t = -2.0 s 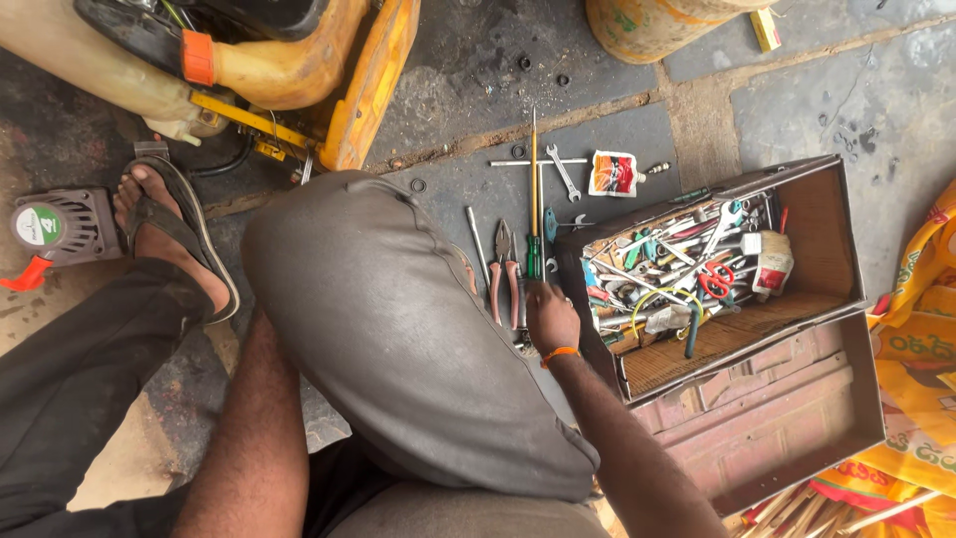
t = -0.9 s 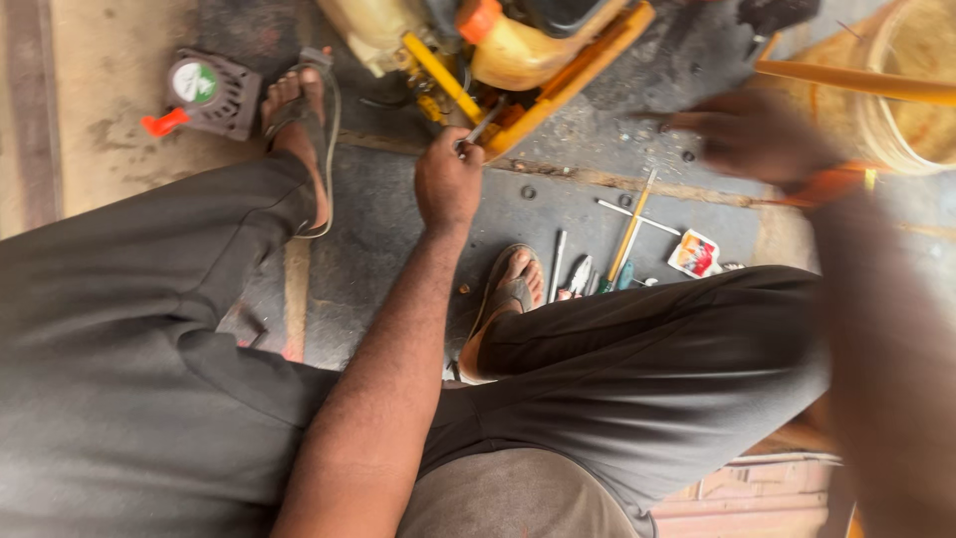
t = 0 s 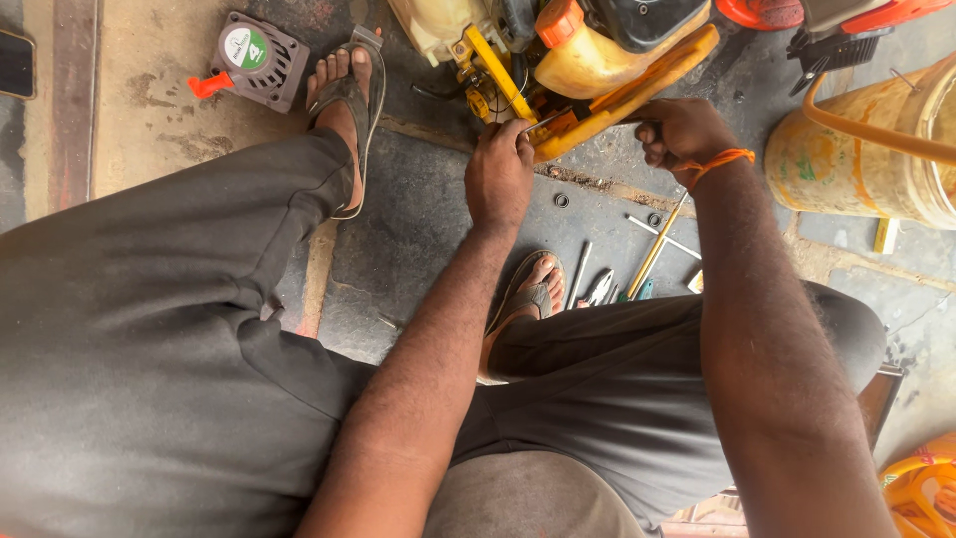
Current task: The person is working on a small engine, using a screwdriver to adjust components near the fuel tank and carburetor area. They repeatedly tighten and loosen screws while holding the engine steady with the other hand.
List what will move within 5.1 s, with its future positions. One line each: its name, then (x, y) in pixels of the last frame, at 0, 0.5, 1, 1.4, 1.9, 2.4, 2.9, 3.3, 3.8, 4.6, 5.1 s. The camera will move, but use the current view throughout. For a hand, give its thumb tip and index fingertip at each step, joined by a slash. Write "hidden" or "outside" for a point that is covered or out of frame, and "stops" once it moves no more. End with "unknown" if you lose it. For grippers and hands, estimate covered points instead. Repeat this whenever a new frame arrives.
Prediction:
metal hex key: (544, 121) (549, 113) (545, 120) (548, 116) (565, 115) (583, 114) (570, 116) (551, 117) (553, 109) (538, 116) (537, 123)
small silver spanner: (630, 123) (639, 120) (634, 122) (612, 134) (596, 141) hidden hidden hidden hidden (622, 124) hidden
left hand: (524, 139)/(521, 125) (528, 133)/(527, 119) (520, 145)/(527, 121) (529, 145)/(530, 121) (586, 109)/(581, 106) (585, 114)/(581, 100) (576, 119)/(570, 109) (558, 122)/(558, 109) (562, 110)/(558, 104) (552, 117)/(546, 109) (550, 122)/(545, 114)
right hand: (645, 110)/(622, 115) (650, 105)/(634, 108) (648, 104)/(633, 105) (623, 114)/(630, 104) (609, 119)/(613, 119) (519, 158)/(581, 128) (521, 187)/(526, 174) (599, 110)/(616, 104) (566, 169)/(560, 167) (607, 130)/(622, 126) (544, 153)/(543, 149)

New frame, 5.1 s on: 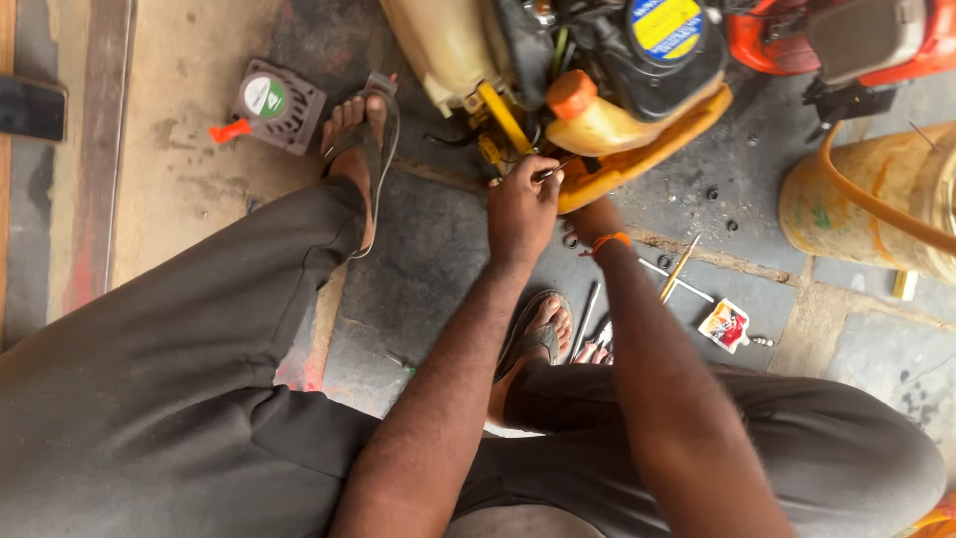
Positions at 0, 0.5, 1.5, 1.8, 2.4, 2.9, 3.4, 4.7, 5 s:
metal hex key: (547, 173) (553, 167) (551, 158) (561, 161) (554, 166) (572, 171) hidden (539, 173) (541, 170)
small silver spanner: hidden hidden (806, 108) (774, 75) (743, 78) stops
left hand: (560, 173)/(555, 165) (552, 171)/(548, 166) (540, 161)/(542, 152) (547, 168)/(550, 159) (546, 176)/(549, 167) (580, 175)/(576, 164) (605, 190)/(604, 165) (510, 195)/(510, 179) (512, 191)/(517, 174)
right hand: (554, 196)/(553, 191) (651, 164)/(667, 159) (763, 152)/(745, 168) (750, 75)/(724, 95) (729, 84)/(720, 91) (726, 87)/(717, 91) stops

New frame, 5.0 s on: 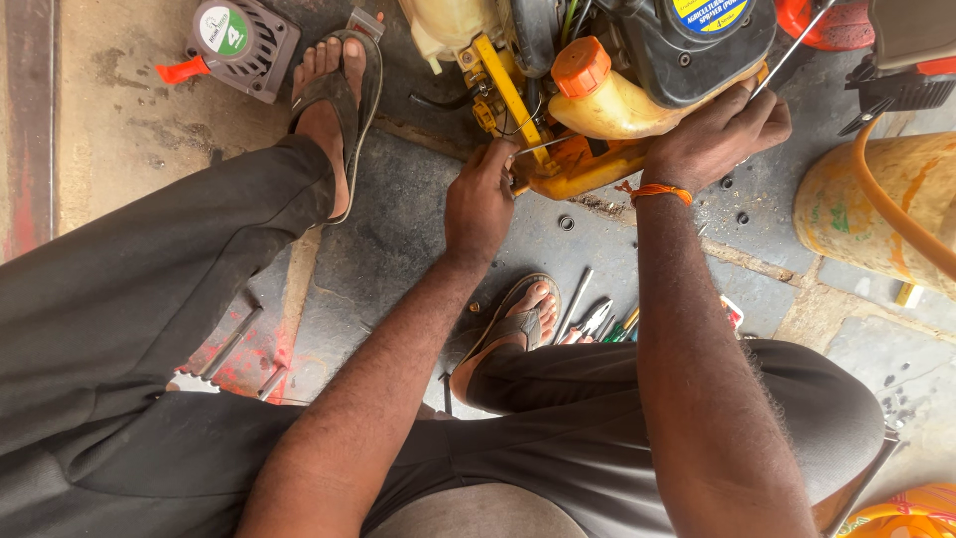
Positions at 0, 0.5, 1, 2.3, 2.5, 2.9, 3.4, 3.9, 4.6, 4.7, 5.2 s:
metal hex key: (541, 145) (539, 158) hidden (548, 177) (539, 149) (537, 152) (543, 148) (542, 143) hidden hidden hidden
left hand: (506, 166)/(514, 148) (511, 174)/(523, 162) (556, 165)/(564, 149) (539, 183)/(535, 177) (527, 163)/(523, 158) (499, 170)/(497, 155) (509, 164)/(510, 156) (511, 162)/(517, 149) (616, 173)/(627, 157) (635, 173)/(641, 156) (552, 176)/(547, 171)

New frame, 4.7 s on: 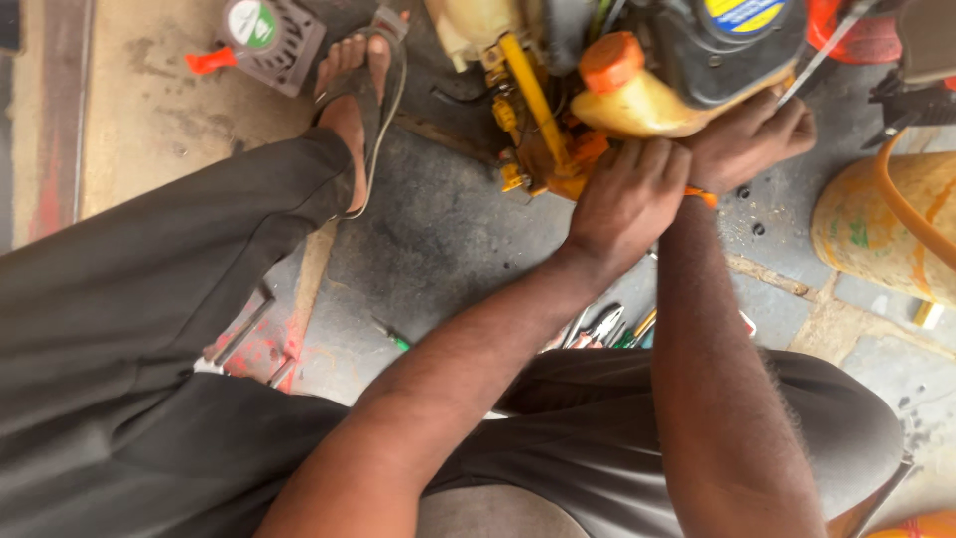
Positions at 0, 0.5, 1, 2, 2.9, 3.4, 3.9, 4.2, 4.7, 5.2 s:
metal hex key: hidden hidden (568, 146) (611, 156) (579, 149) (562, 145) (572, 147) (576, 144) stops
small silver spanner: (814, 63) (813, 55) (808, 61) (802, 69) (815, 53) (813, 55) (812, 56) (803, 71) (905, 169) (926, 266)
left hand: (653, 177)/(660, 159) (569, 177)/(564, 171) (544, 167)/(544, 151) (599, 166)/(600, 159) (562, 175)/(559, 173) (544, 165)/(543, 152) (552, 162)/(550, 145) (551, 158)/(551, 143) (541, 172)/(546, 155) (560, 166)/(566, 147)
right hand: (799, 78)/(779, 76) (796, 71)/(792, 69) (796, 74)/(783, 71) (802, 73)/(796, 64) (800, 71)/(790, 66) (801, 67)/(796, 63) (801, 58)/(783, 65) (783, 83)/(759, 85) (879, 224)/(828, 210) (947, 318)/(906, 284)

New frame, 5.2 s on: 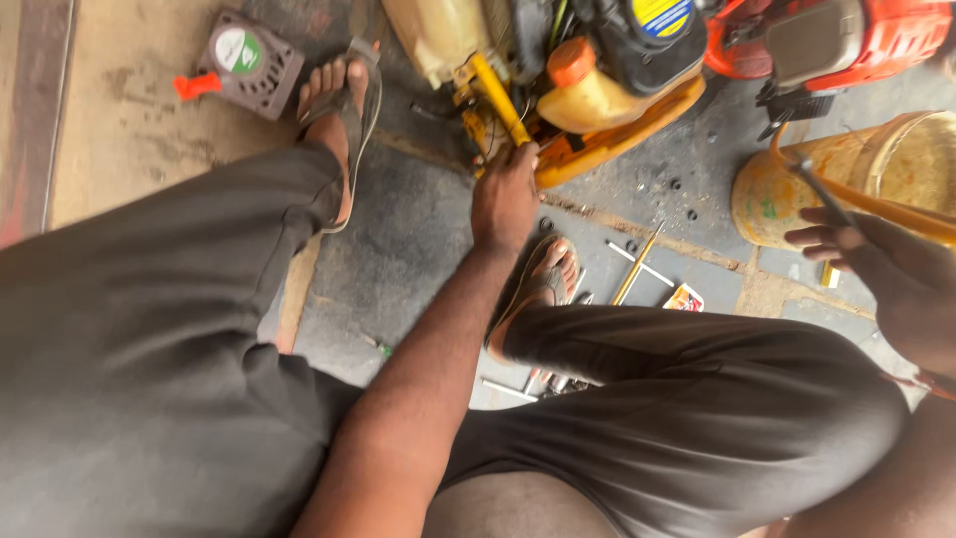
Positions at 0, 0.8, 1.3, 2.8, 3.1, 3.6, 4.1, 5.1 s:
yellow-framed sprayer engine with fuel tank: (586, 63) (577, 54) (611, 79) (602, 106) (603, 115) (605, 132) stops
metal hex key: (547, 142) (572, 145) (587, 147) hidden hidden hidden hidden hidden
pink-handled pliers: (574, 319) (574, 319) (574, 319) hidden hidden (598, 227) (592, 197) (594, 193)
left hand: (529, 164)/(533, 147) (573, 157)/(571, 142) (598, 152)/(591, 144) (555, 169)/(547, 173) (556, 169)/(550, 171) (551, 164)/(545, 159) (557, 161)/(550, 152) (560, 153)/(554, 151)
right hand: (846, 229)/(813, 217) (558, 394)/(573, 382) (572, 391)/(587, 389) (761, 396)/(765, 375) (829, 399)/(816, 367) (606, 224)/(601, 207) (576, 208)/(563, 205) (584, 205)/(586, 214)

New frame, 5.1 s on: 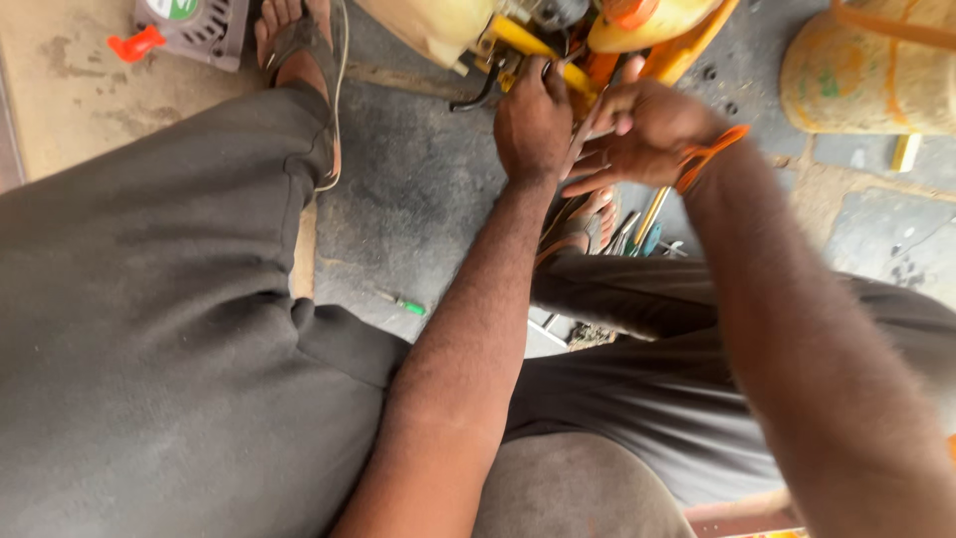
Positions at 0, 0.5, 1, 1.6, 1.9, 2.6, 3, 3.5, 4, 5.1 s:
metal hex key: hidden (571, 64) (582, 60) (587, 67) (576, 82) (578, 76) (583, 65) (575, 81) (571, 87) (590, 59)
left hand: (560, 54)/(553, 54) (578, 56)/(575, 50) (576, 63)/(575, 49) (585, 79)/(586, 58) (569, 103)/(578, 73) (567, 102)/(566, 84) (570, 74)/(578, 53) (561, 101)/(560, 86) (562, 102)/(568, 108) (576, 75)/(573, 81)
right hand: (594, 115)/(599, 126) (591, 131)/(596, 123) (586, 136)/(577, 134) (582, 135)/(576, 135) (580, 131)/(567, 132) (580, 127)/(563, 133) (580, 127)/(573, 131) (578, 125)/(574, 140) (583, 122)/(565, 136) (576, 127)/(567, 141)

